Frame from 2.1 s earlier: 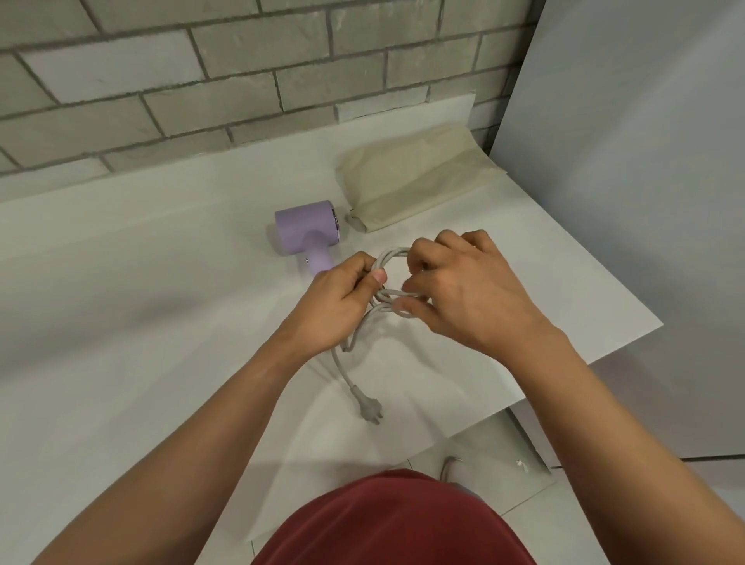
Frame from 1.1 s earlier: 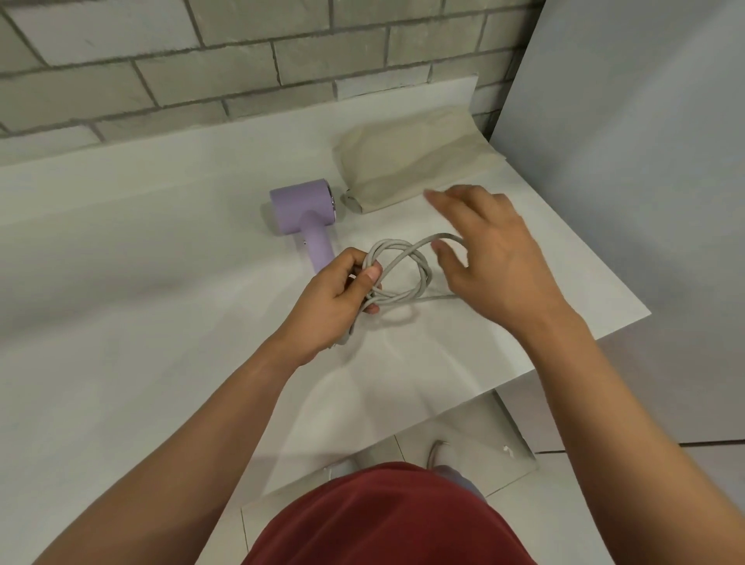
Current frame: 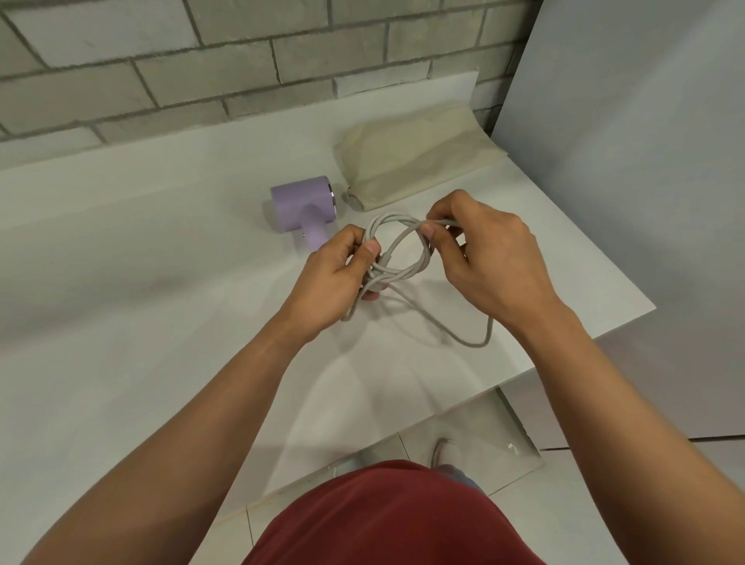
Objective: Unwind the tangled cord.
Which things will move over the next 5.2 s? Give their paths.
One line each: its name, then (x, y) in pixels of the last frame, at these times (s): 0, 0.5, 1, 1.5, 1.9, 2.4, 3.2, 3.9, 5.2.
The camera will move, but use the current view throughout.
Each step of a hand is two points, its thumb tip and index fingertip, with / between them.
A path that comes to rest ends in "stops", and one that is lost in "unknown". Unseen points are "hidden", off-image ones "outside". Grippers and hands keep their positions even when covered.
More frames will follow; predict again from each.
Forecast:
grey power cord with plug: (397, 250) (392, 262) (368, 266) (389, 279) (399, 284) (402, 325) (388, 272) (372, 286) (397, 298)
left hand: (373, 241)/(369, 262) (378, 249)/(377, 267) (344, 263)/(348, 275) (371, 283)/(380, 278) (369, 294)/(382, 284) (357, 315)/(391, 316) (370, 282)/(373, 274) (363, 268)/(367, 260) (390, 252)/(405, 253)
right hand: (429, 221)/(436, 222) (407, 265)/(414, 256) (483, 180)/(480, 179) (482, 245)/(479, 249) (443, 247)/(426, 243) (402, 315)/(374, 280) (409, 276)/(400, 253) (413, 268)/(408, 257) (406, 290)/(405, 282)

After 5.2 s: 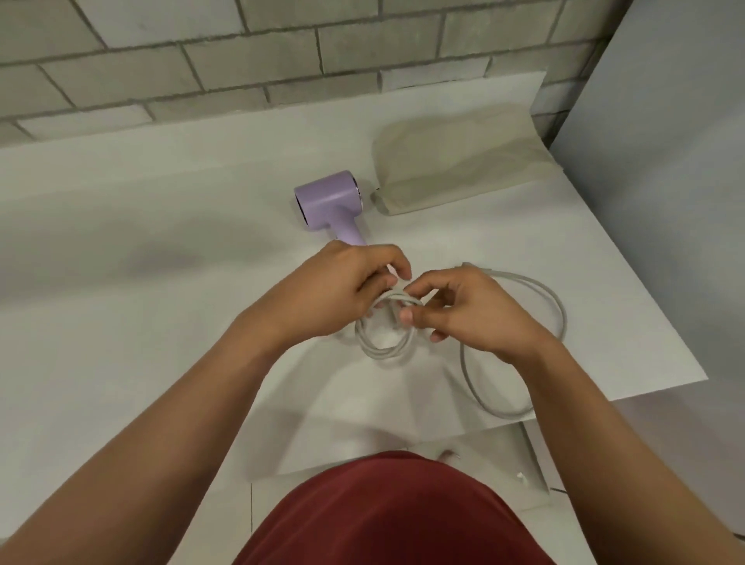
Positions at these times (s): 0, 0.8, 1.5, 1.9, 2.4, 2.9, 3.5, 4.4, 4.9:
grey power cord with plug: (387, 323) (398, 322) (399, 321) (384, 328) (401, 320) (399, 301) (402, 310) stops
purple hair dryer: (333, 210) (323, 219) (314, 213) (310, 219) (296, 212) stops
left hand: (387, 273)/(403, 277) (362, 253)/(363, 268) (336, 220)/(340, 227) (302, 213)/(303, 226) (389, 292)/(407, 288) (351, 227)/(354, 243) (389, 260)/(387, 261) (376, 265)/(388, 212) (355, 236)/(357, 238)
right hand: (399, 315)/(399, 307) (413, 306)/(410, 301) (408, 302)/(409, 289) (396, 315)/(390, 301) (413, 302)/(406, 287) (414, 285)/(410, 272) (411, 290)/(409, 274) (405, 294)/(403, 277) (421, 289)/(419, 278)

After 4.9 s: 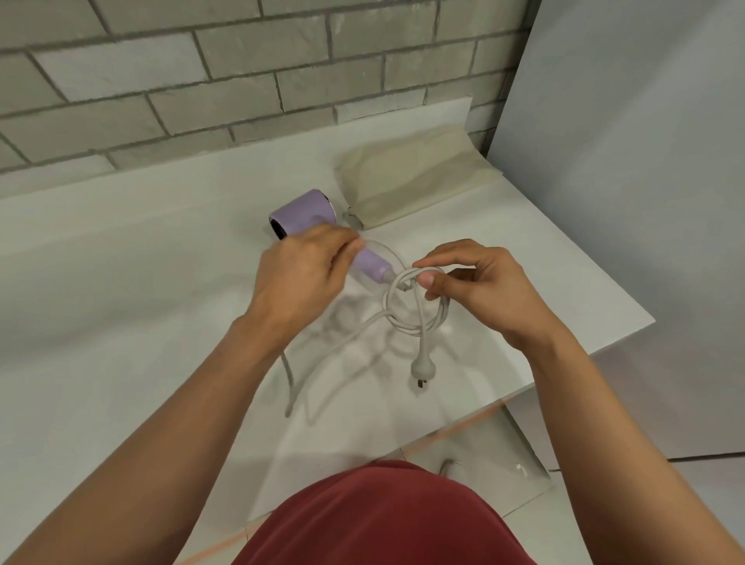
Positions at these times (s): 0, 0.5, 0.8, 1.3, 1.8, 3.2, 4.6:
grey power cord with plug: (410, 301) (394, 297) (391, 290) (412, 288) (408, 288) (419, 295) (396, 298)
left hand: (357, 237)/(355, 241) (346, 223)/(350, 220) (355, 211)/(354, 212) (403, 257)/(411, 240) (353, 215)/(353, 238) (313, 286)/(301, 271) (390, 302)/(394, 291)
right hand: (422, 275)/(418, 265) (403, 272)/(398, 264) (404, 268)/(392, 268) (418, 265)/(408, 261) (419, 258)/(409, 250) (428, 250)/(425, 244) (420, 287)/(412, 274)

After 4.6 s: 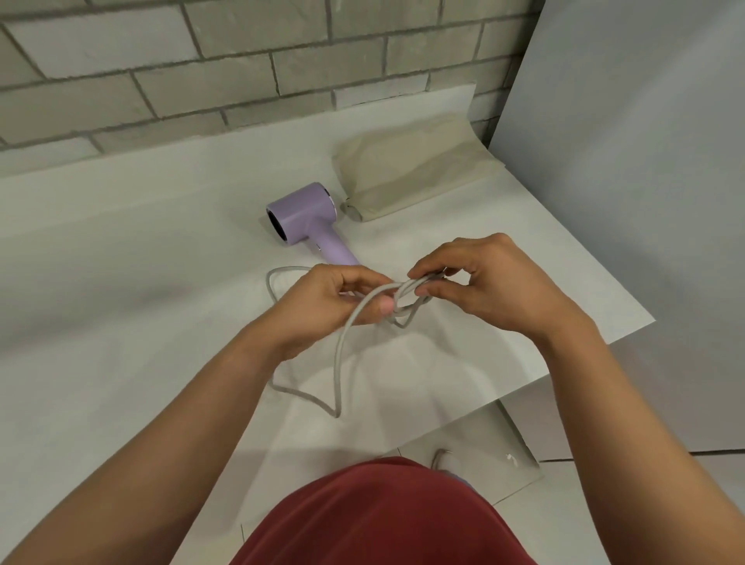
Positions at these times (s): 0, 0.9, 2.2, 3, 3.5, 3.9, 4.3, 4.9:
grey power cord with plug: (398, 297) (419, 273) (417, 263) (432, 252) (417, 262) (416, 254) (410, 259) (418, 259)
left hand: (391, 301)/(396, 290) (393, 276)/(400, 263) (399, 252)/(396, 257) (392, 251)/(391, 260) (399, 253)/(398, 270) (388, 249)/(393, 263) (386, 244)/(386, 261) (399, 240)/(400, 258)
right hand: (423, 287)/(415, 273) (447, 249)/(442, 240) (453, 257)/(423, 242) (539, 142)/(545, 147) (444, 254)/(426, 245) (442, 216)/(445, 218) (503, 162)/(493, 161) (438, 214)/(434, 211)

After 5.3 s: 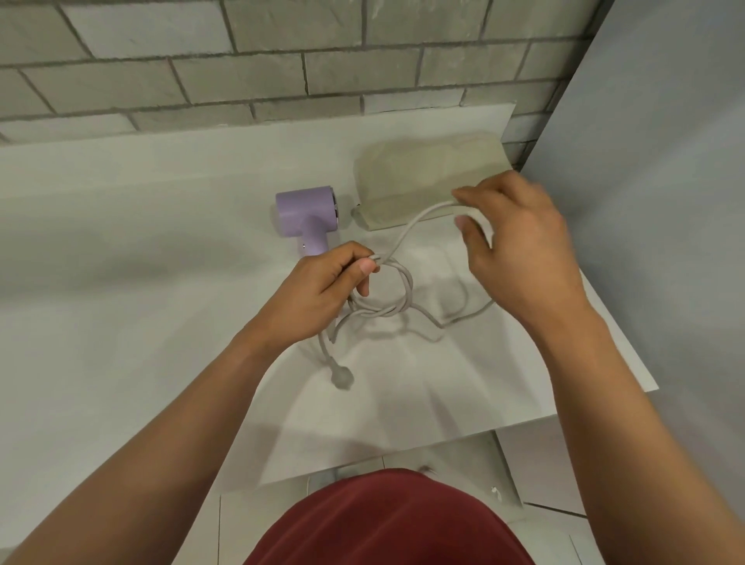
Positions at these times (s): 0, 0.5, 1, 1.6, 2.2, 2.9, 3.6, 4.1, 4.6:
grey power cord with plug: (384, 288) (379, 282) (379, 292) (398, 301) (385, 304) (373, 308) (388, 341) (373, 324) (351, 317)
left hand: (366, 259)/(375, 274) (359, 249)/(372, 268) (362, 261)/(369, 275) (380, 271)/(392, 285) (360, 269)/(368, 286) (341, 291)/(353, 295) (369, 364)/(382, 344) (366, 317)/(359, 287) (342, 298)/(351, 293)
right hand: (469, 214)/(461, 186) (391, 242)/(395, 239) (438, 241)/(429, 209) (419, 263)/(411, 259) (526, 200)/(515, 196) (474, 255)/(470, 240) (396, 312)/(382, 322) (393, 315)/(377, 299) (403, 313)/(403, 301)

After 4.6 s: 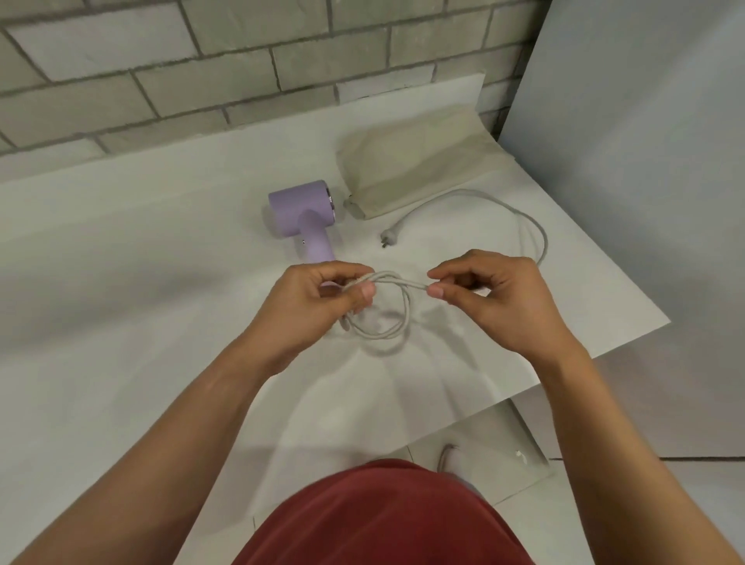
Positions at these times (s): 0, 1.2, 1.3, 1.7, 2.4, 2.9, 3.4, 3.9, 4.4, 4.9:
grey power cord with plug: (380, 303) (377, 304) (377, 303) (380, 292) (380, 281) (379, 300) (390, 296) (413, 292) (435, 302) (435, 294)
purple hair dryer: (305, 218) (305, 218) (305, 218) (305, 218) (305, 218) (305, 218) (305, 218) (323, 218) (336, 219) (349, 223)
left hand: (367, 285)/(375, 279) (366, 284)/(385, 288) (369, 277)/(384, 283) (347, 244)/(360, 260) (356, 238)/(354, 250) (347, 246)/(347, 258) (350, 250)/(362, 206) (328, 214)/(334, 230) (413, 277)/(414, 267) (348, 229)/(354, 238)
right hand: (430, 290)/(429, 277) (397, 287)/(393, 282) (398, 286)/(393, 279) (405, 290)/(398, 270) (395, 286)/(388, 261) (406, 285)/(394, 277) (401, 281)/(393, 271) (428, 283)/(418, 284) (445, 284)/(432, 283) (449, 273)/(434, 269)

